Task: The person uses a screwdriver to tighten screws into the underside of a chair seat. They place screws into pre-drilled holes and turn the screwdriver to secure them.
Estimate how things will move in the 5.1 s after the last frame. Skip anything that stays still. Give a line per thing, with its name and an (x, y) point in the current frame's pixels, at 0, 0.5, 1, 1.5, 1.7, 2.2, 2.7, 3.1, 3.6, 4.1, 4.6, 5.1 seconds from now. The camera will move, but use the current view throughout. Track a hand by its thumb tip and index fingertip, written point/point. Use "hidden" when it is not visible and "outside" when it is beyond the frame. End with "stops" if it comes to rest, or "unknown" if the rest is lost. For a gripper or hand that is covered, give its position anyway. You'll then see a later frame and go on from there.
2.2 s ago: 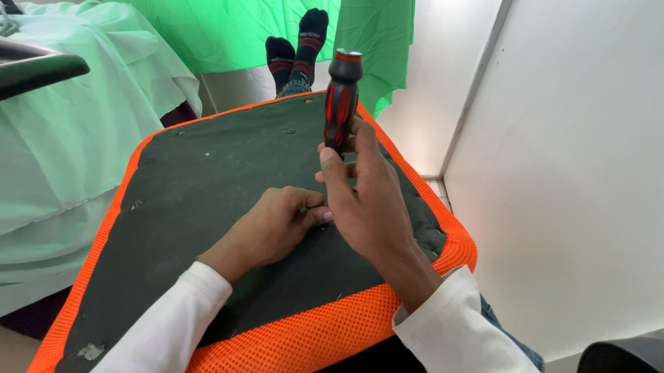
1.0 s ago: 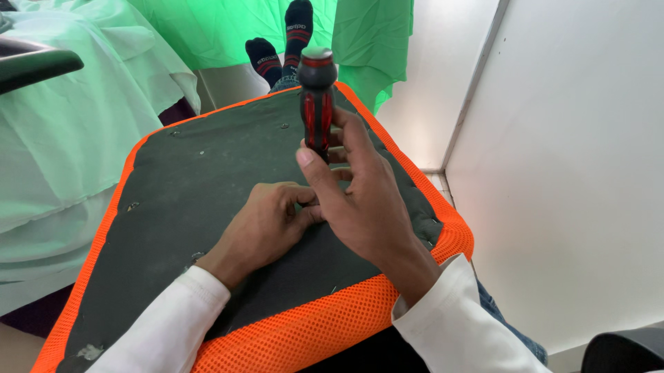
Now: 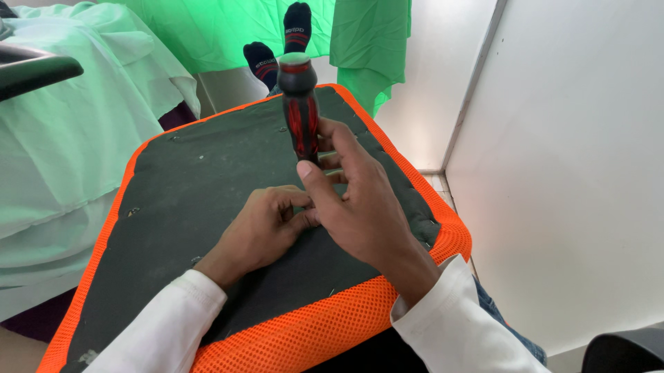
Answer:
red and black screwdriver: (303, 126) (312, 143) (330, 127) (321, 127) (324, 119) (330, 119) (312, 126) (309, 128) (323, 125) (316, 123) (327, 118) (316, 124)
left hand: (322, 217)/(322, 211) (325, 221)/(325, 211) (327, 217)/(319, 215) (331, 221)/(319, 213) (328, 217)/(326, 210) (328, 217)/(322, 211) (322, 221)/(320, 216) (321, 218)/(312, 220) (322, 213)/(331, 206) (322, 218)/(318, 216) (321, 213)/(326, 207) (323, 213)/(331, 210)
right hand: (303, 165)/(308, 122) (280, 187)/(316, 128) (305, 161)/(331, 108) (307, 167)/(321, 127) (318, 155)/(330, 112) (310, 156)/(328, 127) (295, 164)/(316, 136) (284, 175)/(307, 131) (308, 161)/(317, 122) (302, 159)/(314, 120) (308, 152)/(320, 115) (299, 156)/(320, 106)

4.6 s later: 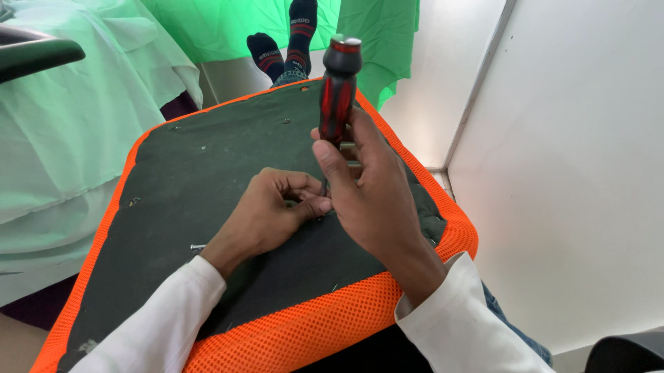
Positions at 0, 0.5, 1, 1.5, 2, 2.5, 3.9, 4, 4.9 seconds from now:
red and black screwdriver: (335, 110) (325, 116) (324, 116) (328, 112) (337, 114) (332, 116) (335, 122) (323, 120) (335, 115)
left hand: (326, 207)/(331, 201) (328, 207)/(336, 204) (325, 207)/(336, 203) (324, 210)/(332, 203) (325, 208)/(334, 200) (324, 211)/(333, 197) (329, 218)/(320, 215) (329, 214)/(324, 212) (324, 213)/(320, 206)
right hand: (315, 145)/(328, 107) (307, 148)/(328, 98) (313, 154)/(329, 109) (319, 141)/(333, 94) (319, 148)/(343, 98) (311, 158)/(338, 101) (300, 162)/(324, 108) (300, 162)/(332, 99) (309, 150)/(327, 114)

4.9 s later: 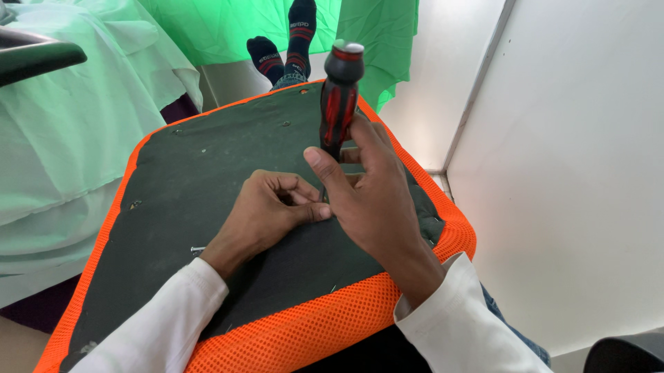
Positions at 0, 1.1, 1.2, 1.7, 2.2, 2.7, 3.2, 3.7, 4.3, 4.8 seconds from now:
red and black screwdriver: (336, 116) (338, 123) (331, 122) (325, 112) (329, 117) (333, 114) (327, 111) (321, 113) (312, 112) (329, 114)
left hand: (324, 213)/(320, 207) (327, 218)/(320, 214) (329, 217)/(319, 214) (327, 215)/(313, 213) (326, 214)/(321, 212) (325, 213)/(326, 206) (327, 213)/(327, 207) (326, 213)/(330, 206) (329, 213)/(326, 214) (326, 210)/(333, 203)
right hand: (309, 151)/(328, 114) (304, 157)/(323, 111) (298, 161)/(318, 112) (307, 153)/(322, 111) (307, 158)/(323, 119) (312, 154)/(328, 119) (312, 148)/(325, 110) (319, 146)/(321, 104) (319, 153)/(321, 113) (315, 152)/(327, 113)

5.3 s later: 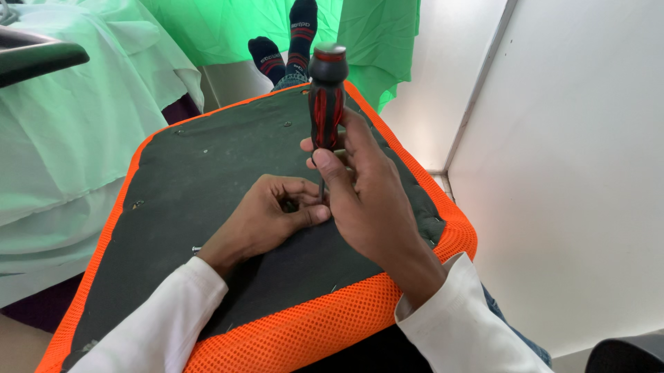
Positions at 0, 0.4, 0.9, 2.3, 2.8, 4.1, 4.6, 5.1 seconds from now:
red and black screwdriver: (325, 117) (314, 119) (342, 126) (320, 116) (325, 115) (316, 112) (328, 112) (325, 118)
left hand: (326, 215)/(332, 205) (326, 214)/(316, 211) (328, 219)/(322, 214) (325, 213)/(331, 207) (324, 211)/(332, 204) (327, 215)/(318, 214) (330, 213)/(327, 212) (329, 215)/(331, 210)
right hand: (315, 150)/(326, 103) (302, 162)/(314, 119) (297, 166)/(324, 112) (314, 156)/(320, 111) (315, 154)/(327, 108) (303, 162)/(316, 119) (314, 153)/(323, 119) (312, 158)/(322, 115)

